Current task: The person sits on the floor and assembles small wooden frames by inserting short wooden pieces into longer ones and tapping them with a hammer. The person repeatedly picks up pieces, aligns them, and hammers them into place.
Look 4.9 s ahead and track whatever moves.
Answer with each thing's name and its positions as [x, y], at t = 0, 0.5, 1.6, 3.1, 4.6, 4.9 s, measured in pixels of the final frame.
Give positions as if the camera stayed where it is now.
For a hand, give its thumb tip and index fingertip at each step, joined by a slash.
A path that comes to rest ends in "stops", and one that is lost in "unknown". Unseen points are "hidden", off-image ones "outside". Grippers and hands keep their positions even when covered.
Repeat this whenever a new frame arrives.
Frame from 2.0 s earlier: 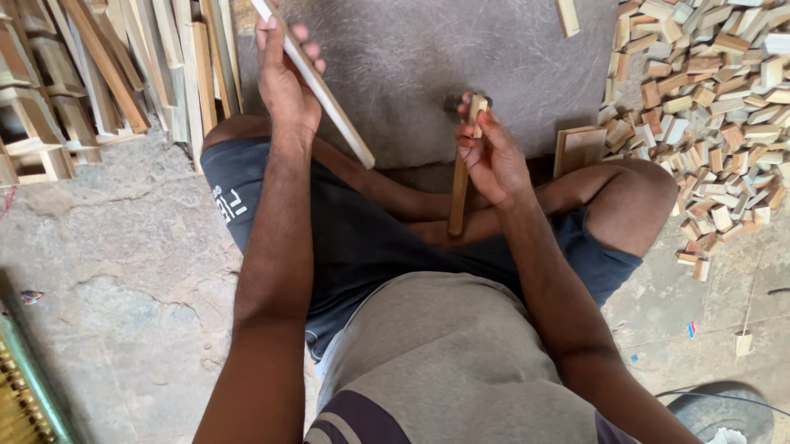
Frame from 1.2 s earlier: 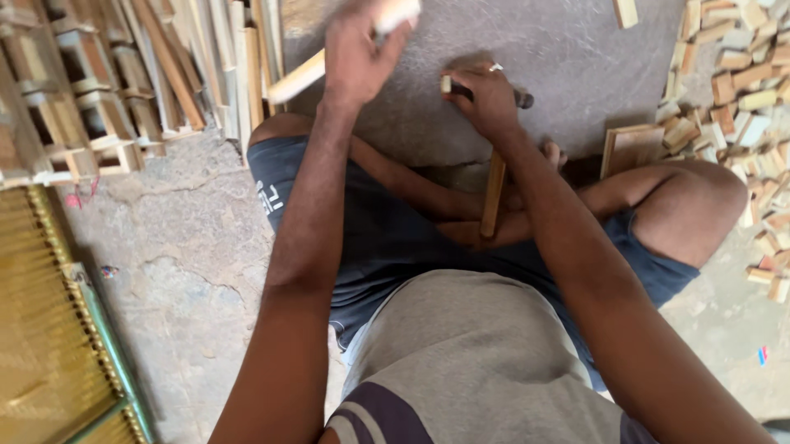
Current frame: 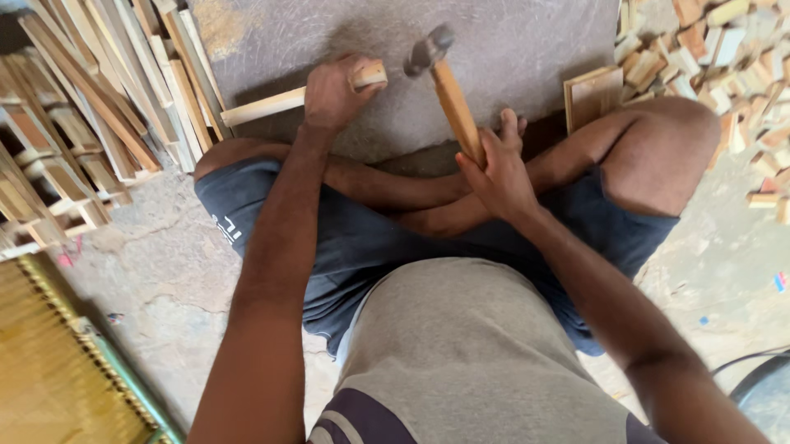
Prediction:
hammer with wooden handle: [453, 101] [446, 98] [457, 158] stops
long pale wooden slat: [300, 97] [280, 94] [341, 86] [233, 61] [291, 93] [282, 88]
short wooden block: hidden hidden [262, 67] hidden [394, 152] [378, 150]
short pale wooden block: hidden hidden [620, 54] [398, 59] [614, 33] [769, 107]
left hand: [384, 79]/[375, 61] [366, 82]/[355, 53] [364, 95]/[360, 66] outside [186, 48]/[203, 16] [185, 39]/[208, 16]
right hand: [465, 153]/[479, 139] [455, 144]/[467, 132] [635, 59]/[610, 50] [394, 70]/[393, 47] [629, 60]/outside [770, 136]/[773, 94]

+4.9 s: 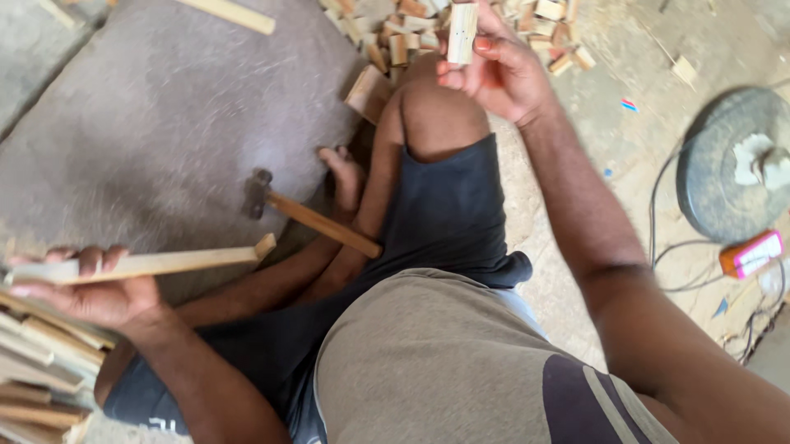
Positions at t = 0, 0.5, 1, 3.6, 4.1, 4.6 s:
long pale wooden slat: [142, 265] [148, 271] [140, 301] hidden [149, 241] [158, 241]
short pale wooden block: hidden [585, 38] [562, 13] [220, 182] hidden hidden
left hand: [23, 296]/[28, 266] [33, 304]/[37, 277] [21, 351]/[30, 320] unknown
right hand: [479, 52]/[457, 23] [554, 122]/[557, 122] [553, 21]/[558, 13] [244, 179]/[223, 165] [230, 181]/[219, 171] [250, 182]/[236, 151]

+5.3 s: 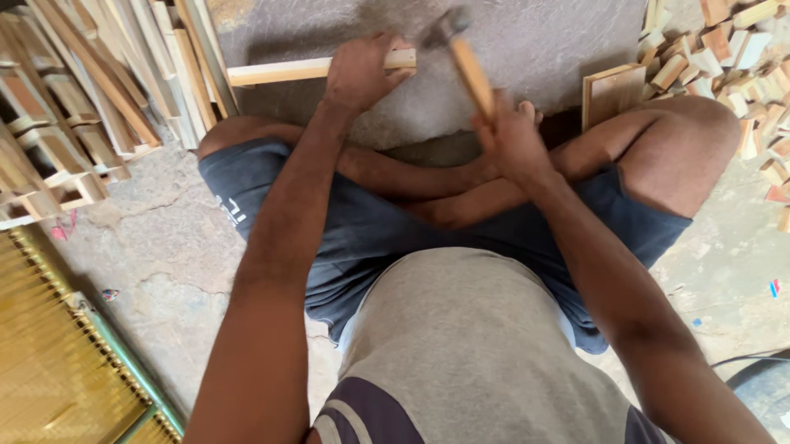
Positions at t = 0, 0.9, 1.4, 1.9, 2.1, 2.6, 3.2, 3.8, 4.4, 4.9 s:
hammer with wooden handle: [473, 79] [494, 174] [469, 153] [469, 153] [469, 153] [469, 153] [469, 153] [473, 145] [616, 114] [516, 104]
long pale wooden slat: [321, 68] [373, 74] [373, 74] [373, 74] [373, 74] [330, 73] [322, 74] hidden hidden [346, 44]
short wooden block: hidden [449, 52] [449, 52] [449, 52] [449, 52] [450, 35] [446, 28] hidden hidden hidden
long pale wooden slat: hidden outside outside [452, 57] [498, 116] [353, 48] [345, 53] [352, 60] [351, 59] [322, 9]
left hand: [413, 76]/[402, 50] outside [348, 86]/[358, 45] [443, 70]/[433, 32] [468, 73]/[444, 6] [443, 26]/outside [439, 43]/[431, 12] [436, 51]/[434, 19] [435, 54]/outside outside
right hand: [473, 125]/[485, 107] [481, 178]/[492, 171] [441, 136]/[447, 106] [504, 154]/[502, 156] [542, 144]/[551, 126] [536, 122]/[546, 96] [498, 140]/[501, 117] [464, 168]/[480, 145] [521, 132]/[521, 137] [501, 141]/[510, 139]

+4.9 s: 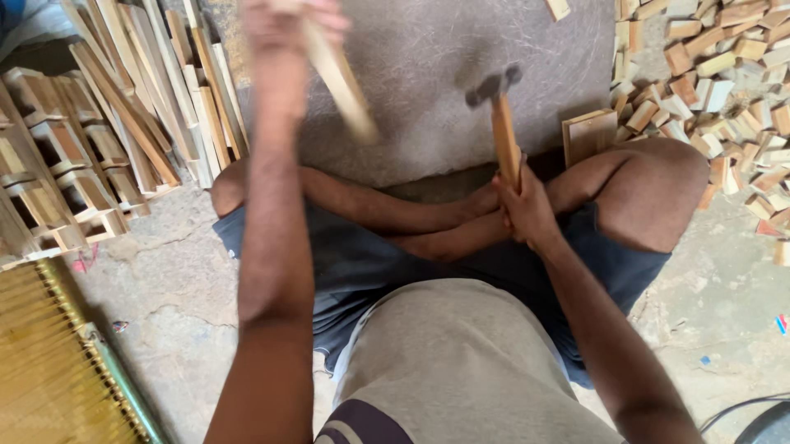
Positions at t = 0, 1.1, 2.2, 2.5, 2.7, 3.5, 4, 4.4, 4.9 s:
hammer with wooden handle: [505, 142] [486, 127] [483, 167] [480, 186] [485, 180] [483, 177] [491, 166] [477, 182] [477, 182]
long pale wooden slat: [346, 89] hidden [378, 90] outside outside outside outside hidden hidden
long pale wooden slat: [323, 62] [353, 100] [354, 47] outside outside outside outside hidden hidden
long brown wooden slat: hidden hidden hidden hidden hidden hidden [136, 92] [192, 112] [336, 144]
left hand: [318, 19]/outside [430, 97]/[424, 77] [350, 58]/[345, 41] outside outside [178, 73]/[134, 62] [191, 135]/[164, 136] [235, 163]/[242, 137] [306, 102]/[324, 103]
right hand: [493, 176]/[501, 173] [474, 155]/[477, 160] [470, 190]/[490, 185] [466, 186]/[488, 179] [470, 175]/[490, 171] [475, 169]/[495, 168] [483, 167]/[498, 161] [442, 180]/[445, 156] [467, 182]/[469, 170]

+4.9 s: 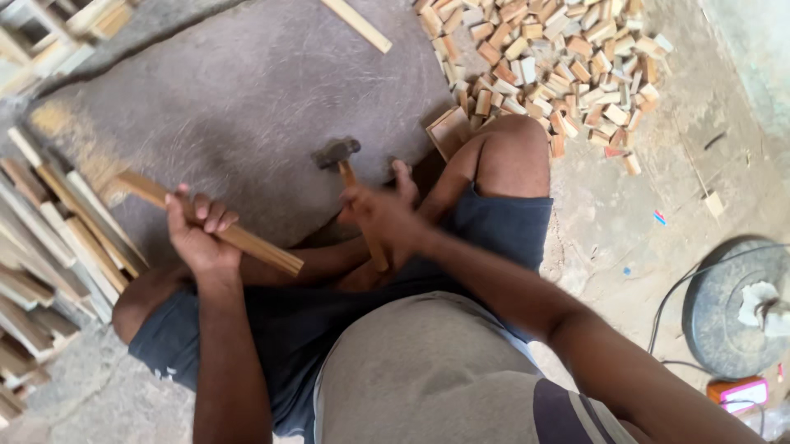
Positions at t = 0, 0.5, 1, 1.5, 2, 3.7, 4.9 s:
long brown wooden slat: [212, 223] [202, 231] [198, 223] [185, 163] [212, 201] [240, 184] [169, 117]
short brown wooden block: hidden hidden [400, 105] [307, 157] hidden [155, 192] hidden
left hand: [164, 196]/[184, 191] [143, 208]/[175, 196] [143, 201]/[151, 181] [217, 123]/[205, 104] [285, 170]/[273, 145] [164, 206]/[152, 220] [192, 118]/[173, 100]
right hand: [349, 211]/[348, 200] [480, 68]/[499, 56] [397, 97]/[397, 82] [302, 165]/[293, 148] [291, 166]/[284, 149] [469, 125]/[465, 110] [313, 160]/[309, 140]

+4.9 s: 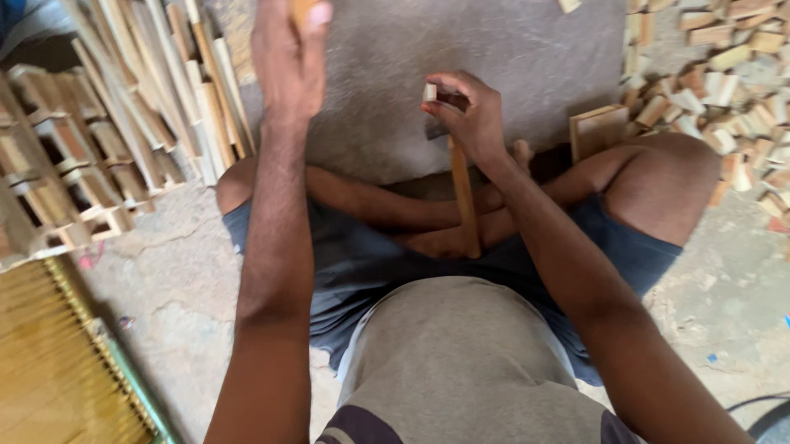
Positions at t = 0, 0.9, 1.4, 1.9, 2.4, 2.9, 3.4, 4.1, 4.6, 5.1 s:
hammer with wooden handle: [460, 183] [460, 183] [460, 183] [493, 138] [455, 134] [480, 193] [467, 190] [451, 220] stops
long brown wooden slat: [304, 15] [331, 110] [336, 113] [333, 111] [330, 116] [353, 95] [352, 113] stops
short brown wooden block: hidden hidden hidden hidden hidden [436, 97] [420, 94] stops
short whitish wooden block: [430, 94] hidden hidden hidden hidden [259, 94] [275, 127] stops
long brown wooden slat: hidden hidden hidden hidden hidden hidden hidden [115, 108] [364, 124] [440, 178]
left hand: [327, 22]/outside [411, 107]/[409, 79] [411, 107]/[408, 85] [412, 112]/[405, 60] [416, 114]/[404, 56] [281, 107]/[263, 90] [228, 122]/[191, 106] [82, 107]/[64, 86] [332, 87]/[308, 62] [529, 192]/[549, 145]
right hand: [427, 104]/[431, 81] [411, 102]/[417, 89] [426, 127]/[443, 89] [478, 168]/[485, 139] [467, 160]/[480, 143] [468, 202]/[482, 205] [464, 193]/[480, 193] [469, 185]/[478, 158] [403, 194]/[406, 194] [514, 181]/[527, 164]

